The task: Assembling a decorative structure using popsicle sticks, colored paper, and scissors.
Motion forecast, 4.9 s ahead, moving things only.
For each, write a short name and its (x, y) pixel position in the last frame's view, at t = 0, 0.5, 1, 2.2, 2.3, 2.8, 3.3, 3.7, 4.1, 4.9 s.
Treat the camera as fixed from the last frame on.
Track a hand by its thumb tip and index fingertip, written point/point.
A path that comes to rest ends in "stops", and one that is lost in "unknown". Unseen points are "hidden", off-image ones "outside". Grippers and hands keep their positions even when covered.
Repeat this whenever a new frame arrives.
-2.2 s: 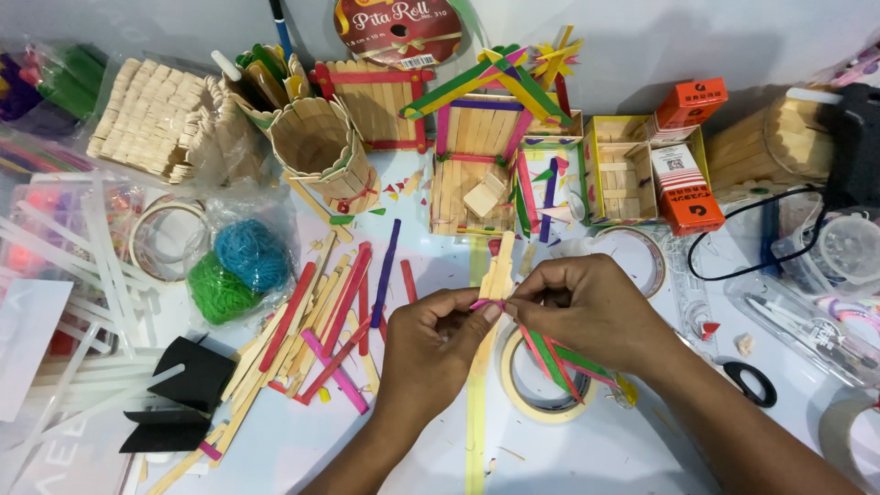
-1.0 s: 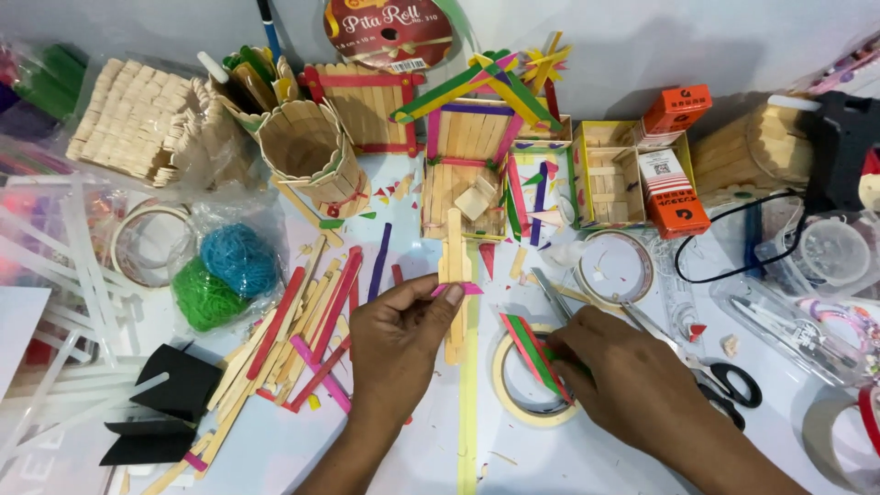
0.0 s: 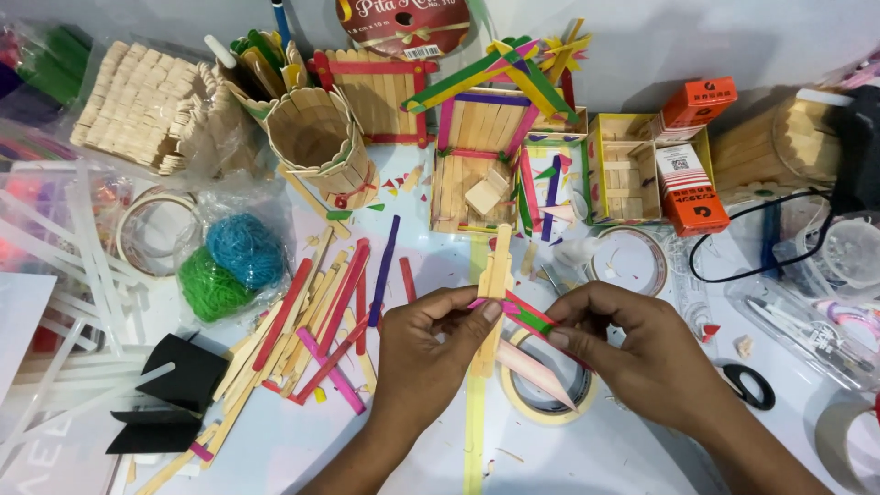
small pink stick piece: (492, 305) (496, 306) (500, 305) (502, 311) stops
red and green striped stick wing: (539, 325) (537, 328) (530, 310) (526, 310) (526, 309) (530, 306) (546, 315) (539, 309) (534, 306) (531, 306)
left hand: (496, 307)/(495, 295) (498, 308)/(500, 298) (502, 307)/(508, 298) (508, 312)/(507, 307) (508, 311)/(507, 306) (513, 314)/(517, 308) (515, 316)/(521, 310) (514, 316)/(521, 305) (511, 313)/(516, 317) (512, 313)/(518, 308)
right hand: (553, 336)/(549, 327) (535, 330)/(524, 320) (532, 319)/(519, 295) stops

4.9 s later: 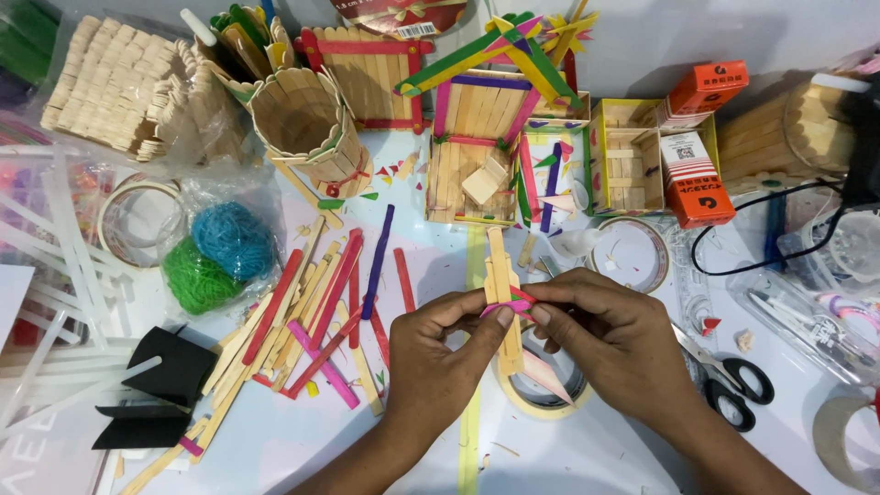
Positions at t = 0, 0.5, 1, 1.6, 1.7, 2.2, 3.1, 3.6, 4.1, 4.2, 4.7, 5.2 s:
plain wooden popsicle-stick assembly: (502, 297) (503, 298) (505, 301) (518, 305) (518, 307) (519, 327) (477, 320) (461, 306) (471, 299) (477, 301) (487, 287) (477, 288)
small pink stick piece: (505, 307) (505, 308) (506, 310) (512, 316) (512, 317) (504, 333) (489, 314) (475, 289) (484, 304) (486, 308) (487, 290) (476, 291)
red and green striped stick wing: (529, 302) (531, 304) (530, 305) (561, 319) (562, 320) (570, 372) (531, 374) (520, 329) (533, 331) (538, 332) (552, 317) (625, 325)
left hand: (510, 310)/(516, 304) (509, 312)/(511, 301) (514, 313)/(520, 304) (521, 320)/(525, 312) (522, 320)/(523, 320) (519, 334)/(524, 331) (479, 311)/(479, 311) (461, 295)/(468, 297) (483, 302)/(478, 310) (487, 306)/(476, 321) (490, 296)/(487, 280) (481, 294)/(457, 281)
right hand: (536, 316)/(521, 290) (539, 315)/(522, 290) (531, 315)/(522, 296) (530, 318)/(527, 307) (529, 321)/(528, 311) (527, 334)/(535, 336) (570, 294)/(536, 315) (567, 293)/(535, 316) (566, 295)/(538, 317) (557, 301)/(533, 319) (555, 314)/(544, 313) (641, 323)/(640, 309)

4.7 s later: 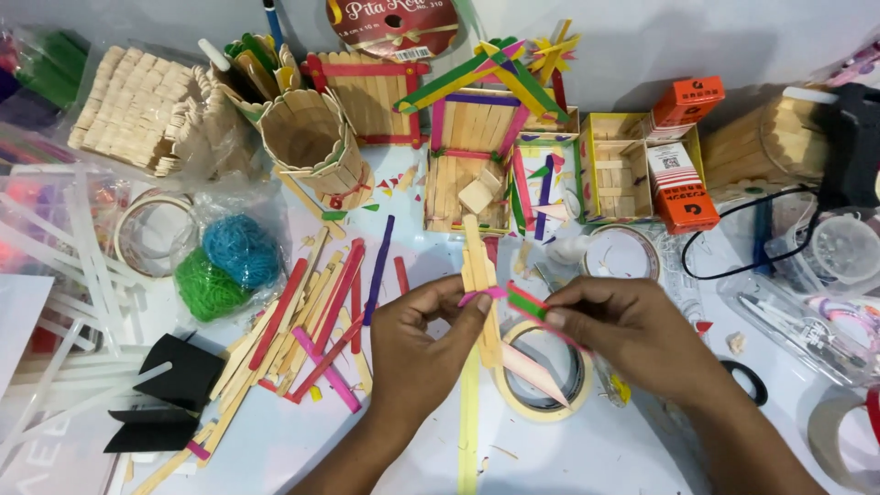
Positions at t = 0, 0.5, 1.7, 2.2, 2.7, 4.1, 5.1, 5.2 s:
plain wooden popsicle-stick assembly: (481, 287) (474, 292) (475, 286) (463, 286) stops
small pink stick piece: (484, 294) (474, 297) (473, 302) (465, 288) (510, 317) (515, 325) stops
red and green striped stick wing: (545, 318) (617, 327) stops
black-handled scissors: (725, 368) hidden (697, 364) (719, 364) (585, 360) (565, 358) (569, 353) (580, 347)
left hand: (486, 300)/(484, 284) (479, 300)/(457, 287) (465, 306)/(461, 300) (449, 297)/(447, 273) (488, 314)/(498, 309) (494, 322)/(506, 316) stops
right hand: (550, 317)/(540, 317) (634, 326)/(633, 314) (729, 411)/(704, 362) (722, 418)/(706, 359) (592, 426)/(564, 360) (585, 432)/(557, 357) (581, 419)/(557, 355) (587, 412)/(570, 355)

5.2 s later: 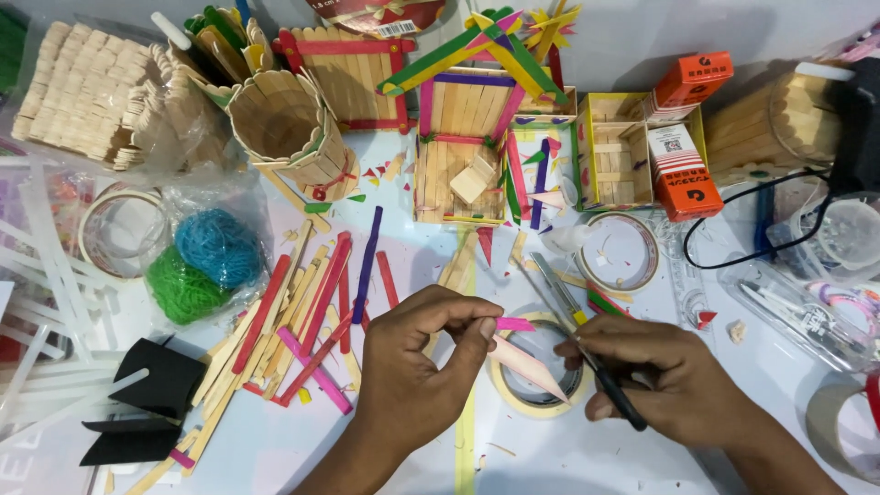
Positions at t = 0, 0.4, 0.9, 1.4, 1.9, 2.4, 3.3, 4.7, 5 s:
small pink stick piece: (513, 325) (529, 341) (515, 325) (510, 338) (510, 338) (511, 338) (509, 340) (508, 333) (506, 349)
black-handled scissors: (579, 346) (592, 313) (566, 315) (547, 359) (543, 359) (540, 358) (537, 358) (648, 366) (636, 358)
left hand: (491, 321)/(502, 314) (513, 338)/(524, 332) (518, 338)/(518, 326) (510, 334)/(511, 325) (510, 333)/(511, 327) (511, 334)/(512, 327) (512, 337)/(511, 329) (498, 321)/(505, 318) (504, 323)/(510, 303)
right hand: (585, 409)/(566, 350) (554, 346)/(569, 334) (523, 354)/(542, 338) (543, 422)/(532, 380) (542, 425)/(528, 379) (539, 424)/(527, 379) (533, 412)/(531, 374) (672, 417)/(593, 381) (668, 398)/(588, 395)

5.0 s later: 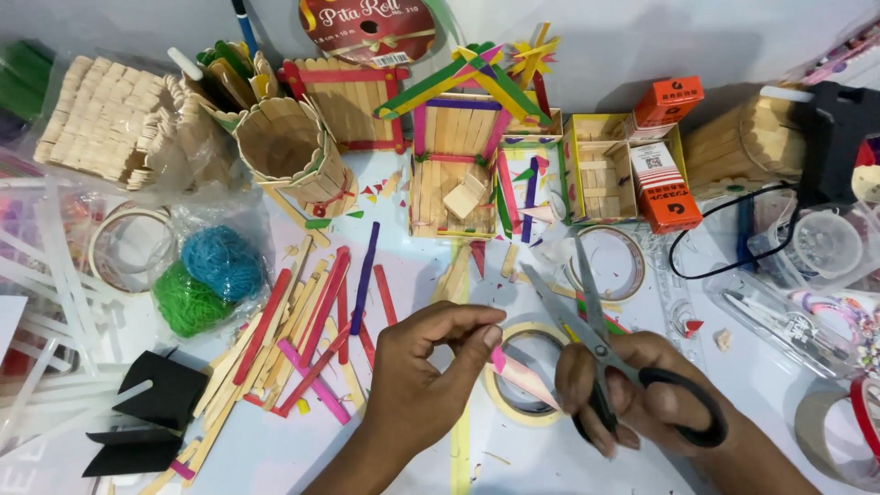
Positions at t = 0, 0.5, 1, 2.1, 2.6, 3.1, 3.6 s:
plain wooden popsicle-stick assembly: (450, 289) (450, 289) (450, 289) (447, 294) (441, 300) (471, 286) (473, 291)
small pink stick piece: (496, 356) (463, 299) (460, 316) (487, 278) (466, 292) (470, 294) (468, 298)
black-handled scissors: (602, 352) (687, 384) (677, 386) (694, 397) stops
left hand: (494, 330)/(500, 312) (446, 300)/(443, 281) (447, 308)/(447, 285) (444, 321)/(425, 288) (441, 321)/(439, 308) (485, 321)/(468, 297) (475, 305)/(479, 298)
right hand: (644, 396)/(575, 399) (678, 424)/(685, 366) (686, 448)/(681, 375) (505, 292)/(503, 294) (484, 300)/(483, 303) (489, 298)/(493, 301) (490, 299)/(494, 304)

